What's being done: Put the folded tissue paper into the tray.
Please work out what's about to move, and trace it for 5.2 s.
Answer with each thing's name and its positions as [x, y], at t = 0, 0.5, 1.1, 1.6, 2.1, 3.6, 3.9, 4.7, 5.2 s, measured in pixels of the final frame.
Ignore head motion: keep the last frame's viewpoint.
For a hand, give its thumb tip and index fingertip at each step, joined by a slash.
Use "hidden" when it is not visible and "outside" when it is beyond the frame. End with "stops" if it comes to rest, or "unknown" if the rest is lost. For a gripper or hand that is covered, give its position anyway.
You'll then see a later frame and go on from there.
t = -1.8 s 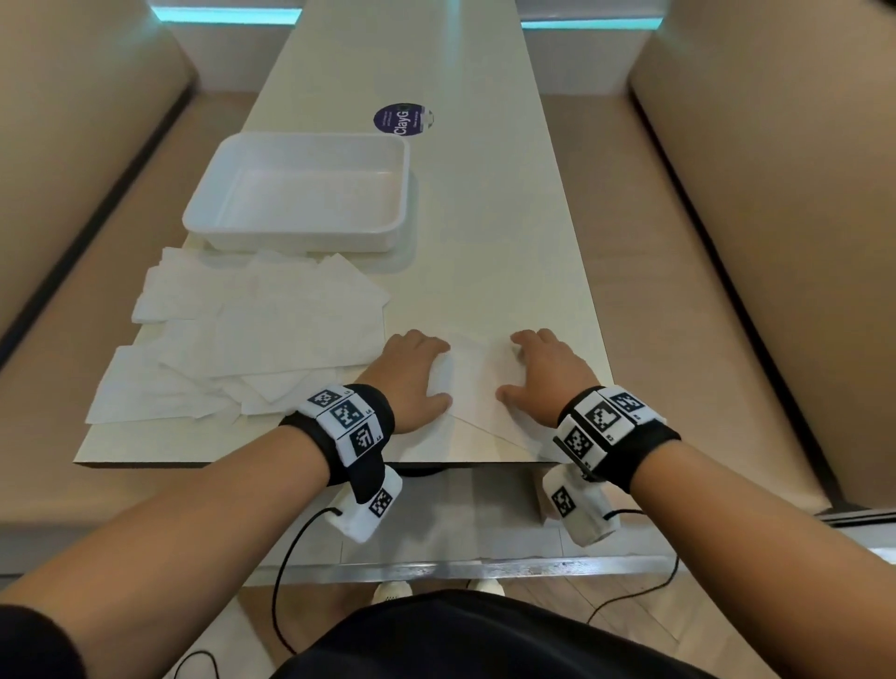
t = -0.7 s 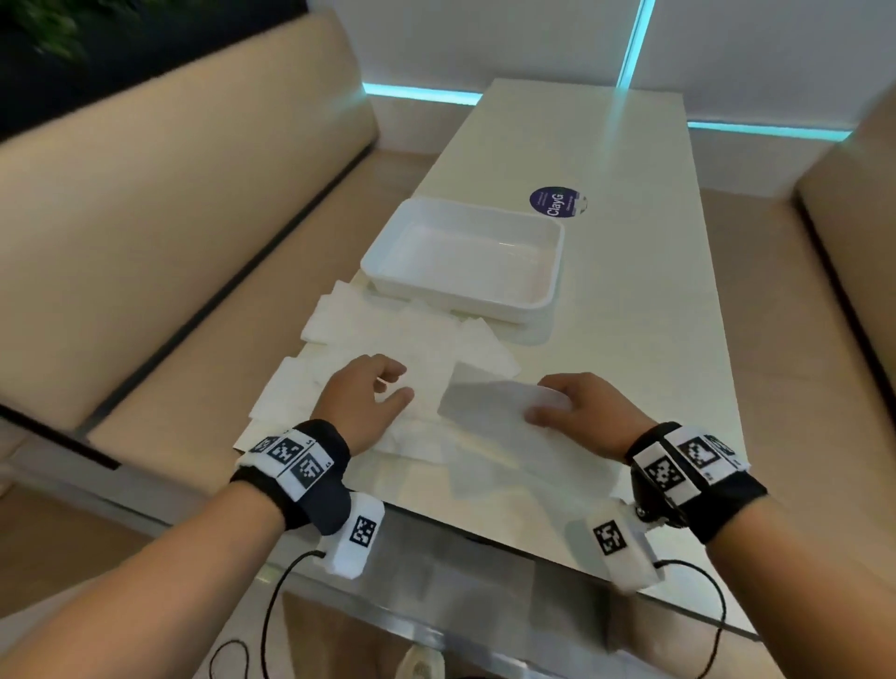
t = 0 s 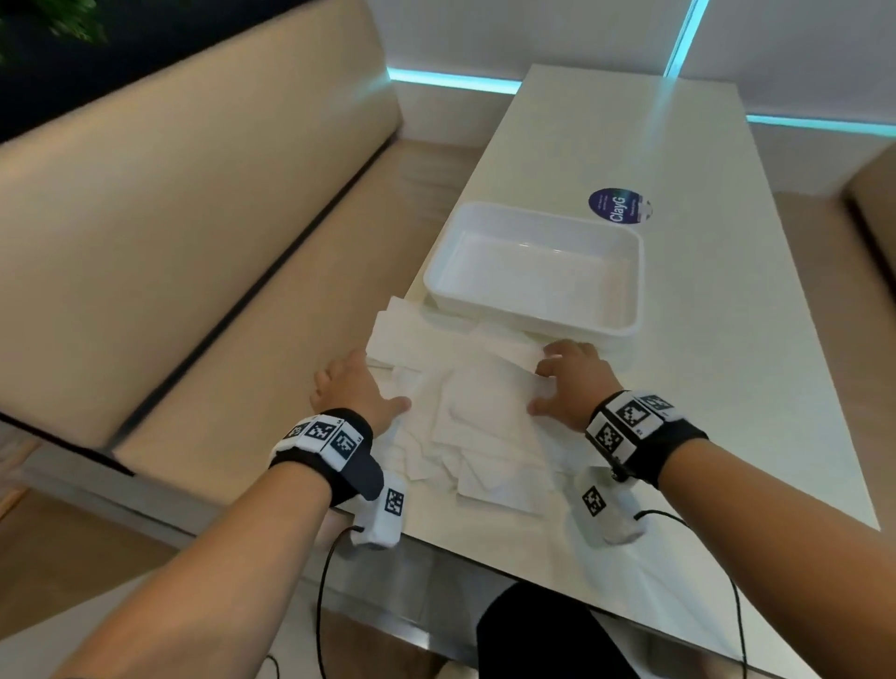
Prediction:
white folded tissue: [507, 406] [504, 403] [535, 395] [531, 366] [520, 293] [511, 294] [514, 290] [508, 293] [509, 260]
white folded tissue: hidden hidden hidden [492, 374] [466, 291] [467, 323] [472, 322] [547, 343] [551, 317]
white folded tissue: hidden hidden hidden [461, 385] [445, 316] [449, 336] [455, 330] [448, 344] [451, 332]
left hand: [407, 398]/[364, 357] [429, 381]/[413, 362] [498, 379]/[458, 388] [473, 334]/[464, 338] [472, 275]/[471, 281] [465, 311]/[478, 304] [481, 300]/[485, 297] [473, 305]/[478, 309] [480, 292]/[482, 301]
right hand: [526, 404]/[534, 371] [528, 406]/[526, 340] [552, 393]/[549, 357] [539, 363]/[542, 345] [522, 295]/[530, 281] [513, 265]/[521, 268] [515, 264]/[521, 269] [480, 256]/[477, 249] [486, 231]/[489, 224]

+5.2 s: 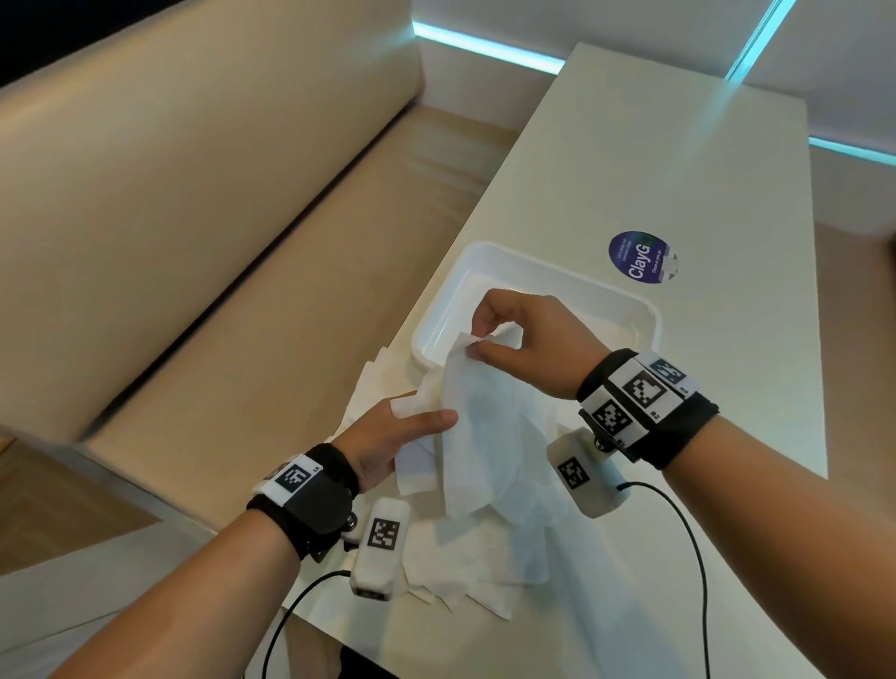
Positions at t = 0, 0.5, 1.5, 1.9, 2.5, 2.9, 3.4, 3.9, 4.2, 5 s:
white folded tissue: [486, 420] [478, 399] [486, 312] [479, 315] [477, 314] [502, 287] stops
white folded tissue: [532, 448] [532, 437] [463, 460] [457, 458] [466, 465] [470, 437] [506, 415] [516, 396] [512, 402] [486, 400]
white folded tissue: [420, 448] [411, 434] [398, 470] [389, 460] [399, 470] [412, 450] [438, 392] [452, 349] [457, 362] [448, 354]
left hand: [456, 417]/[462, 401] [452, 397]/[458, 391] [426, 437]/[425, 417] [418, 435]/[421, 415] [431, 436]/[434, 418] [451, 419]/[450, 395] [458, 350]/[458, 347] [456, 352]/[471, 350] [460, 366]/[476, 368] [435, 372]/[461, 373]
right hand: [472, 344]/[478, 336] [505, 364]/[515, 347] [511, 306]/[513, 306] [503, 315]/[512, 323] [494, 322]/[508, 325] [494, 323]/[503, 312] [512, 388]/[509, 371] [544, 346]/[533, 346] [545, 354]/[539, 337] [506, 367]/[506, 366]

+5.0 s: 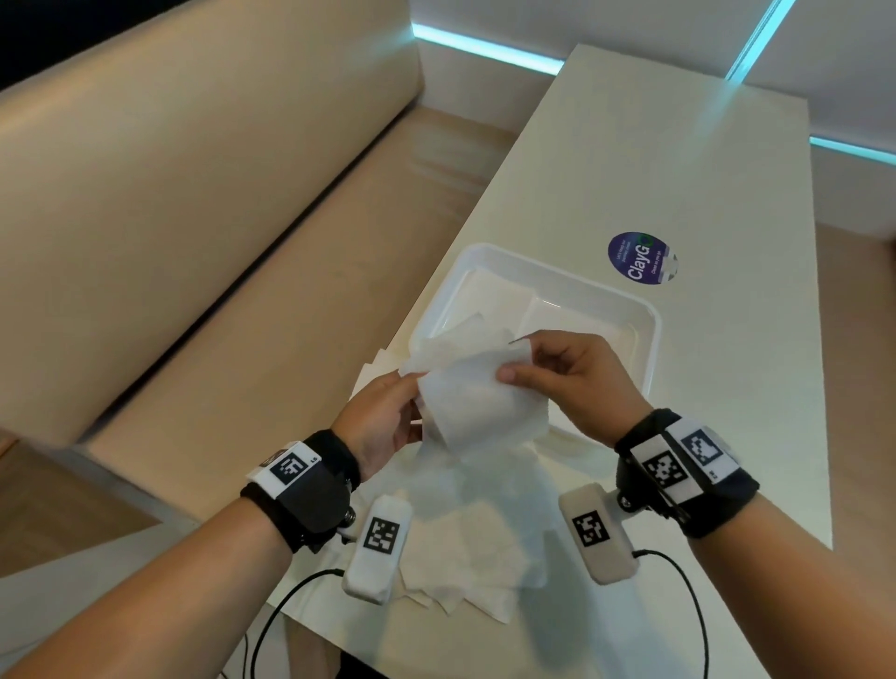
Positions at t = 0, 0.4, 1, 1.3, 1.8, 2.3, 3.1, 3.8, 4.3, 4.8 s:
white folded tissue: [483, 403] [485, 400] [483, 389] [485, 389] [489, 394] [508, 386] [573, 352] [570, 351] [568, 351] hidden
white folded tissue: [445, 357] [447, 417] [441, 376] [446, 391] [453, 417] [461, 444] [480, 390] [478, 388] [481, 384] [497, 318]
left hand: [432, 375]/[458, 376] [441, 367]/[468, 367] [441, 361]/[469, 361] [440, 357]/[472, 357] [463, 359]/[476, 364] [479, 398]/[474, 363] [466, 381]/[472, 351] [465, 383]/[469, 351] [468, 376]/[476, 345] [485, 349]/[483, 336]
right hand: [503, 370]/[503, 369] [481, 354]/[494, 349] [488, 352]/[505, 329] [485, 347]/[501, 333] [482, 347]/[501, 336] [517, 376]/[523, 379] [593, 345]/[599, 350] unknown

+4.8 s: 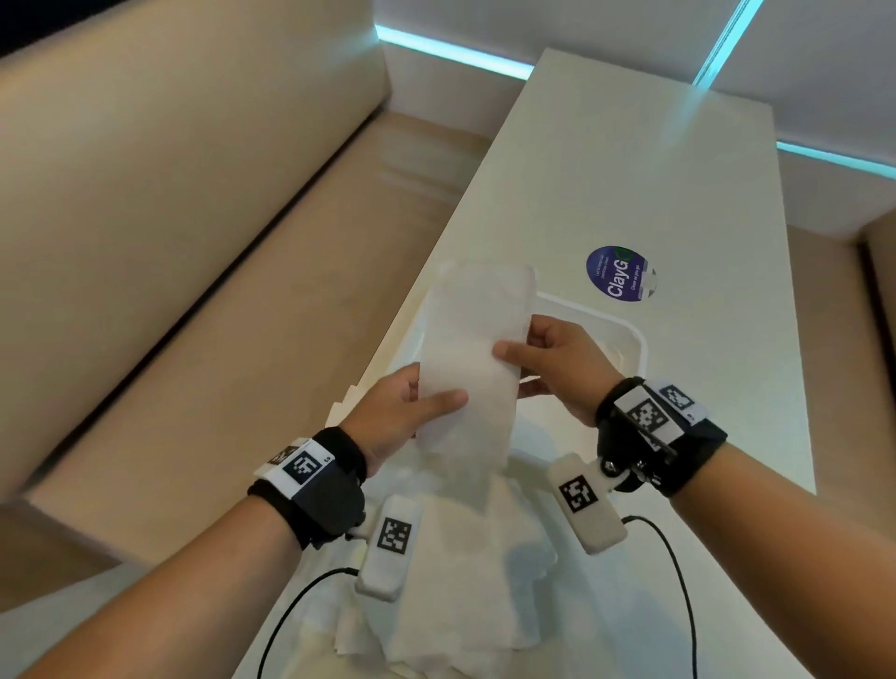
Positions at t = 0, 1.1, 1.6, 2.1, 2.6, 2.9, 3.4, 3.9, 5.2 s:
white folded tissue: [473, 364] [452, 356] [453, 351] [456, 363] [456, 363] [456, 363] [456, 363] [456, 363] hidden
white folded tissue: hidden [457, 544] [457, 544] [444, 536] [472, 453] [533, 447] [598, 453] [602, 406] [550, 389]
white folded tissue: hidden hidden hidden hidden hidden [471, 596] [481, 583] [494, 438] [480, 347]
left hand: [462, 394]/[459, 376] [432, 522]/[406, 504] [419, 501]/[410, 501] [412, 492]/[416, 492] [439, 435]/[439, 429] [464, 462]/[464, 455] [456, 524]/[444, 509] [457, 374]/[457, 372] [441, 318]/[437, 308]
right hand: [496, 349]/[492, 339] [468, 360]/[485, 365] [474, 347]/[480, 352] [473, 349]/[502, 360] [502, 429]/[514, 412] [545, 425]/[541, 404] [606, 437]/[598, 421] [624, 378]/[624, 362] [578, 385]/[615, 344]

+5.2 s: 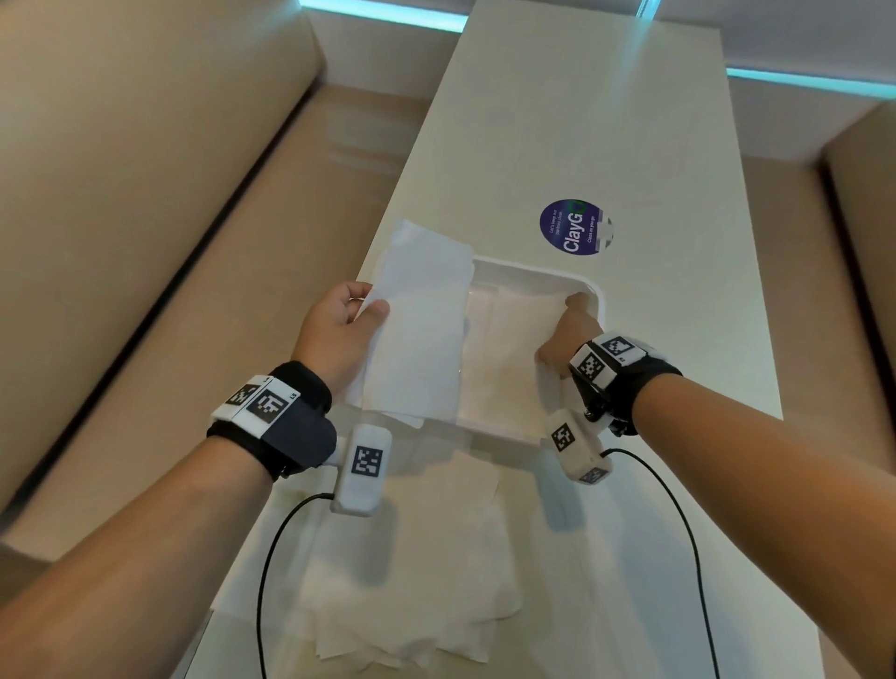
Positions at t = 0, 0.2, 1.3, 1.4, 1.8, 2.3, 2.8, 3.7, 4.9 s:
white folded tissue: [511, 357] [510, 358] [546, 341] stops
white folded tissue: [417, 325] [420, 325] [455, 358] [451, 358] [447, 359] [439, 333] [411, 321] [407, 335] [410, 354]
small stack of white tissues: hidden hidden hidden hidden hidden hidden [419, 546] [419, 546] [439, 552]
left hand: [381, 300]/[376, 289] [382, 300]/[376, 290] [442, 340]/[435, 308] [436, 333]/[429, 301] [426, 331]/[429, 297] [406, 389]/[398, 373] [376, 429]/[360, 431] [412, 493]/[389, 491] [408, 513]/[405, 511]
right hand: [539, 349]/[573, 301] [542, 348]/[572, 294] [483, 328]/[481, 315] [479, 331]/[485, 306] [465, 330]/[465, 342] [457, 297]/[455, 300] [433, 305]/[447, 309] [431, 328]/[443, 336] [454, 510]/[448, 453]

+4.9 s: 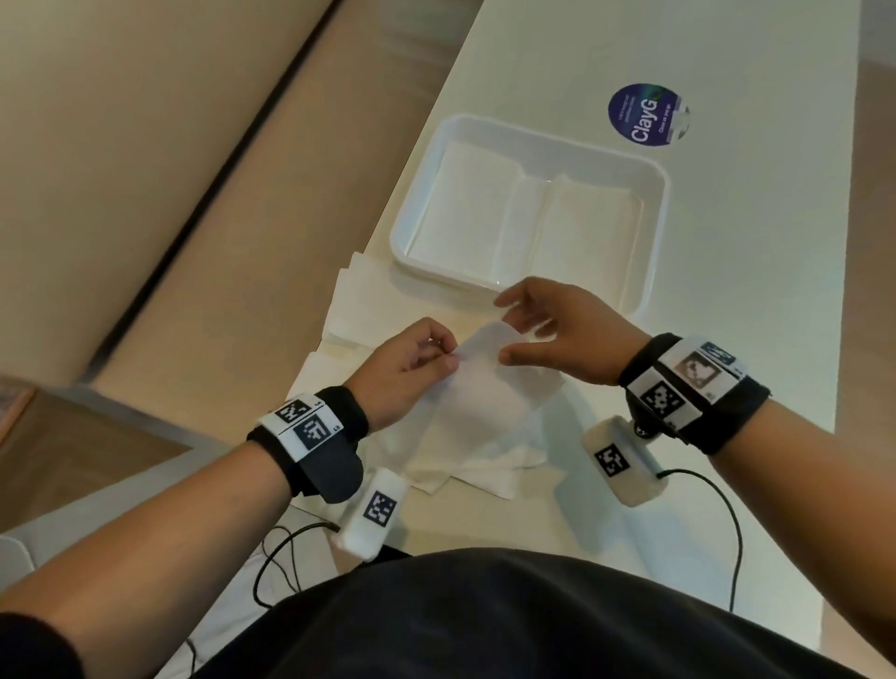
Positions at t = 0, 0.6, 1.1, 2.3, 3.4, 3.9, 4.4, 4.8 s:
small stack of white tissues: [479, 399] [465, 451] [462, 428] [492, 330] [471, 283] [480, 276] [486, 266] [499, 270]
left hand: [454, 361]/[452, 357] [455, 414]/[448, 417] [436, 404]/[424, 388] [493, 312]/[499, 294] [455, 269]/[462, 262] [470, 263]/[480, 261] [477, 240]/[482, 233] [464, 241]/[467, 270]
right hand: [499, 358]/[496, 310] [528, 442]/[531, 418] [516, 400]/[520, 384] [510, 239]/[533, 167] [513, 210]/[506, 205] [542, 151]/[490, 184] [495, 235]/[488, 206] [526, 207]/[514, 202]

